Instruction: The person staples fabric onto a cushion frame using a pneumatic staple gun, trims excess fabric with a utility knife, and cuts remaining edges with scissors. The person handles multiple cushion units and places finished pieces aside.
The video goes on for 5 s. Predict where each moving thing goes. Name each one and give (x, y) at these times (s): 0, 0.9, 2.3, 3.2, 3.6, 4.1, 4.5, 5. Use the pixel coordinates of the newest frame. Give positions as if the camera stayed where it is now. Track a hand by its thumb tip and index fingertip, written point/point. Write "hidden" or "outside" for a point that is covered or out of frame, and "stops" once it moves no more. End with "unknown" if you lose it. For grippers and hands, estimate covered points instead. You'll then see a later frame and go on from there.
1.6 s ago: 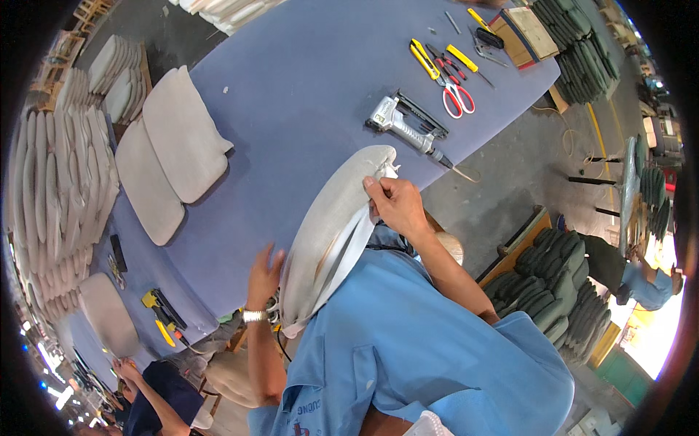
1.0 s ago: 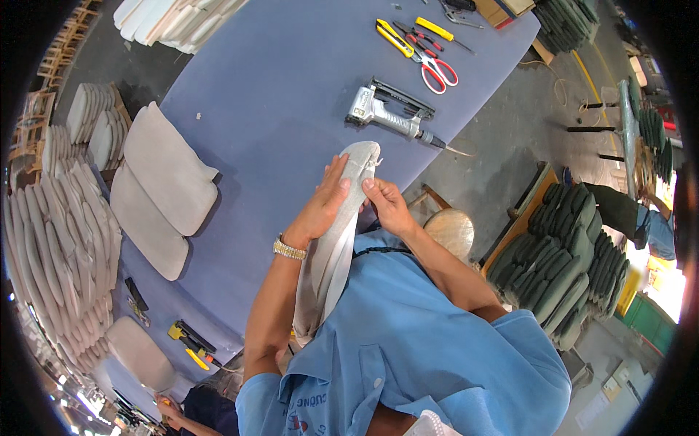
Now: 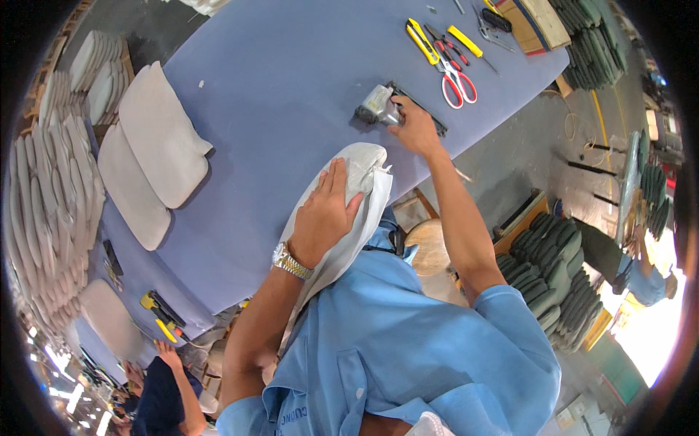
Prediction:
light gray fabric cushion: (333, 218) (329, 230) (328, 239) (327, 232) (323, 228) (328, 215) (322, 206) (330, 201)
silver pneumatic staple gun: (395, 111) (410, 210) (402, 216) (400, 233) (402, 232) (379, 232) (359, 219) (381, 192)
left hand: (359, 198)/(340, 161) (364, 203)/(346, 164) (353, 214)/(342, 161) (353, 223)/(339, 178) (351, 221)/(339, 172) (345, 223)/(333, 178) (317, 219)/(306, 177) (339, 170)/(337, 147)
right hand: (391, 126)/(397, 101) (400, 230)/(405, 212) (389, 232)/(391, 212) (390, 255)/(399, 224) (390, 253)/(396, 224) (372, 256)/(381, 221) (351, 236)/(362, 194) (371, 209)/(379, 175)

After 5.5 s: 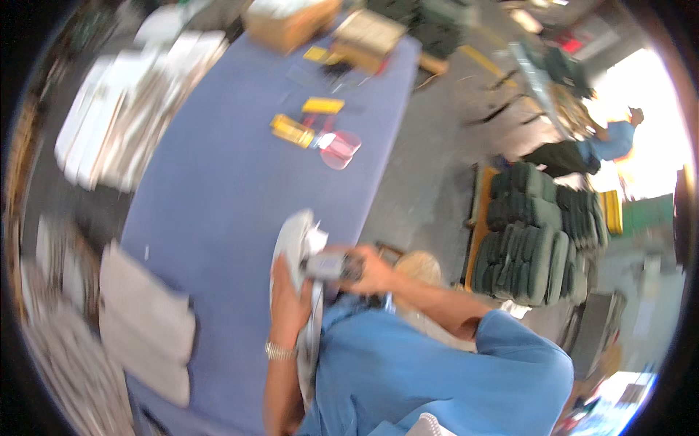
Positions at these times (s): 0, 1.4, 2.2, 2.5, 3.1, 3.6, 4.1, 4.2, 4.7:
silver pneumatic staple gun: (332, 267) (350, 276) (349, 278) (350, 285) (349, 285) (348, 289) (347, 295) (345, 296) (329, 266)
left hand: (308, 280)/(280, 256) (316, 286)/(286, 255) (316, 296)/(283, 270) (316, 299)/(282, 272) (317, 299)/(283, 270) (317, 301)/(284, 271) (315, 303)/(285, 272) (313, 302)/(284, 272) (303, 281)/(280, 247)
right hand: (331, 284)/(321, 256) (351, 292)/(332, 266) (348, 293)/(332, 266) (351, 299)/(330, 273) (348, 298)/(330, 274) (348, 305)/(329, 278) (348, 310)/(327, 285) (345, 309)/(325, 285) (328, 285)/(316, 260)

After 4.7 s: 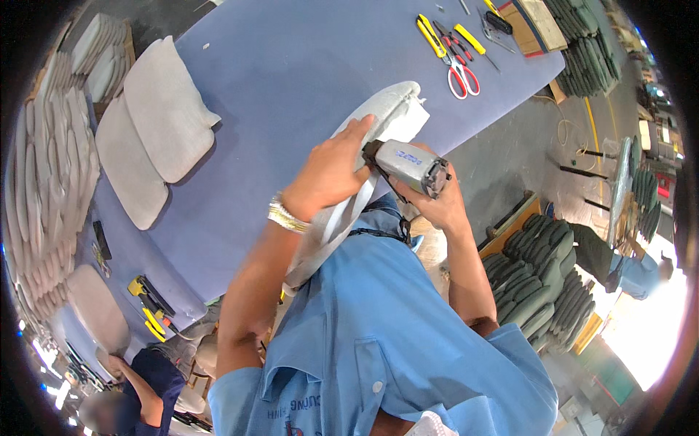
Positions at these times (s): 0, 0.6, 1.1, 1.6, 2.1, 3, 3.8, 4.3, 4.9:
light gray fabric cushion: (355, 174) (348, 175) (350, 171) (348, 168) (346, 169) (360, 153) (367, 142) stops
silver pneumatic staple gun: (407, 167) (417, 180) (411, 203) (404, 207) (396, 202) (423, 154) (419, 177) (415, 175) (412, 182)
left hand: (367, 166)/(366, 118) (369, 182)/(349, 141) (358, 197)/(343, 147) (354, 198)/(342, 145) (355, 195)/(347, 142) (321, 170)/(308, 160) (371, 171)/(351, 126) (366, 175)/(351, 124) (366, 177)/(350, 125)
right hand: (393, 185)/(398, 154) (399, 192)/(403, 163) (399, 216)/(397, 181) (393, 219)/(392, 181) (385, 217)/(385, 181) (409, 170)/(414, 143) (409, 192)/(406, 157) (407, 193)/(402, 155) (405, 198)/(398, 159)

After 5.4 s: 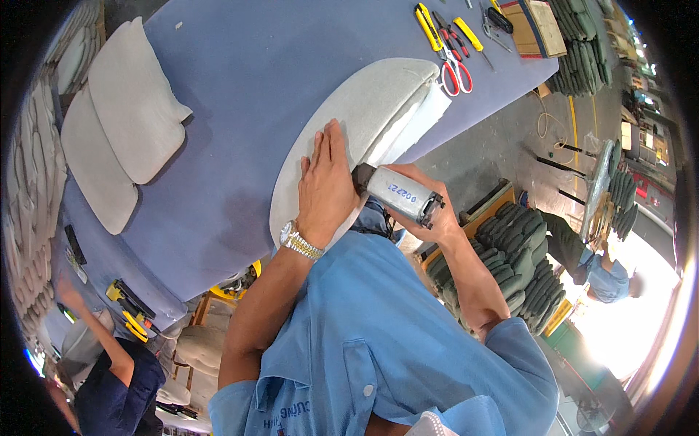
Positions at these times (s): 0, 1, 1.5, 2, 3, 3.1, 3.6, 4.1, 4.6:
light gray fabric cushion: (354, 136) (351, 139) (353, 138) (356, 138) (333, 133) (328, 133) (348, 141) stops
silver pneumatic staple gun: (399, 194) (392, 199) (388, 199) (380, 212) (341, 191) (340, 196) (368, 215) (375, 216) (377, 224)
left hand: (349, 180)/(330, 122) (341, 189)/(318, 139) (341, 192)/(318, 139) (335, 197)/(316, 144) (310, 181)/(294, 133) (309, 185)/(293, 136) (323, 200)/(305, 145) (331, 203)/(311, 148) (332, 209)/(316, 150)
right hand: (388, 209)/(384, 169) (383, 215)/(382, 172) (382, 219)/(376, 173) (373, 237)/(369, 188) (334, 208)/(336, 175) (334, 213)/(337, 175) (366, 234)/(362, 189) (370, 236)/(361, 187) (371, 238)/(362, 197)

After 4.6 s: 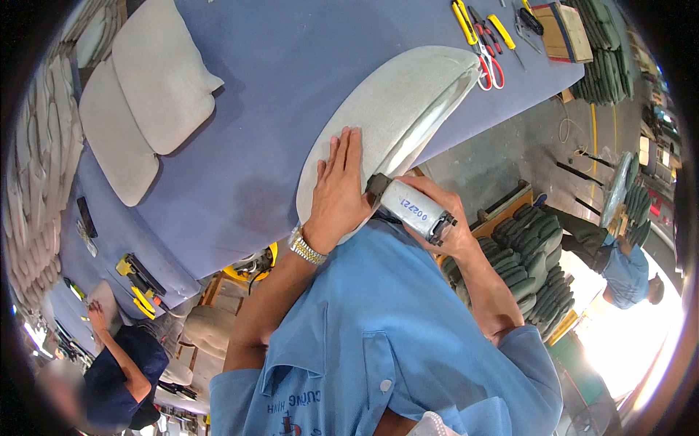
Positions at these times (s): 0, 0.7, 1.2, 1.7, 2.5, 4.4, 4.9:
light gray fabric cushion: (384, 125) (322, 115) (335, 101) (325, 96) (327, 106) stops
silver pneumatic staple gun: (412, 207) (382, 138) (394, 137) (386, 145) (393, 156) (397, 175) (396, 179)
left hand: (365, 190)/(353, 128) (297, 185)/(297, 158) (317, 146)/(303, 120) (346, 166)/(294, 136) (354, 162)/(298, 133) (352, 188)/(305, 149) (341, 184)/(304, 145)
right hand: (404, 221)/(400, 178) (377, 166)/(361, 131) (392, 155)/(367, 125) (386, 162)/(353, 130) (392, 173)/(361, 138) (401, 197)/(368, 158) (399, 196)/(366, 165)

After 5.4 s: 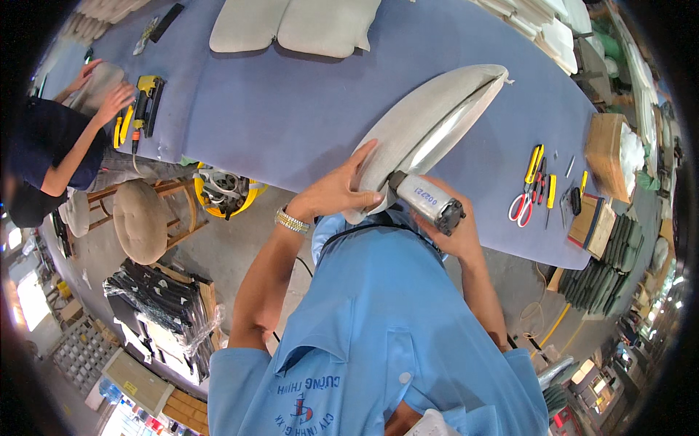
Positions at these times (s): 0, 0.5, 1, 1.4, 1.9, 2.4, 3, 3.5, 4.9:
light gray fabric cushion: (424, 129) (422, 132) (421, 132) (419, 136) (418, 137) (417, 141) (417, 139) (411, 134) (422, 140)
silver pneumatic staple gun: (427, 201) (418, 212) (415, 216) (413, 223) (413, 212) (415, 227) (408, 226) (406, 224) (486, 166)
left hand: (374, 196)/(373, 141) (372, 200)/(361, 146) (370, 203)/(362, 149) (373, 208)/(366, 152) (375, 208)/(352, 154) (379, 215)/(363, 166) (372, 216)/(359, 165) (368, 210)/(354, 162) (390, 212)/(382, 170)
right hand: (414, 218)/(416, 181) (409, 225)/(411, 187) (404, 227)/(409, 191) (405, 236)/(406, 198) (404, 227)/(405, 192) (406, 238)/(408, 203) (400, 237)/(400, 199) (398, 233)/(398, 198) (447, 132)/(445, 124)

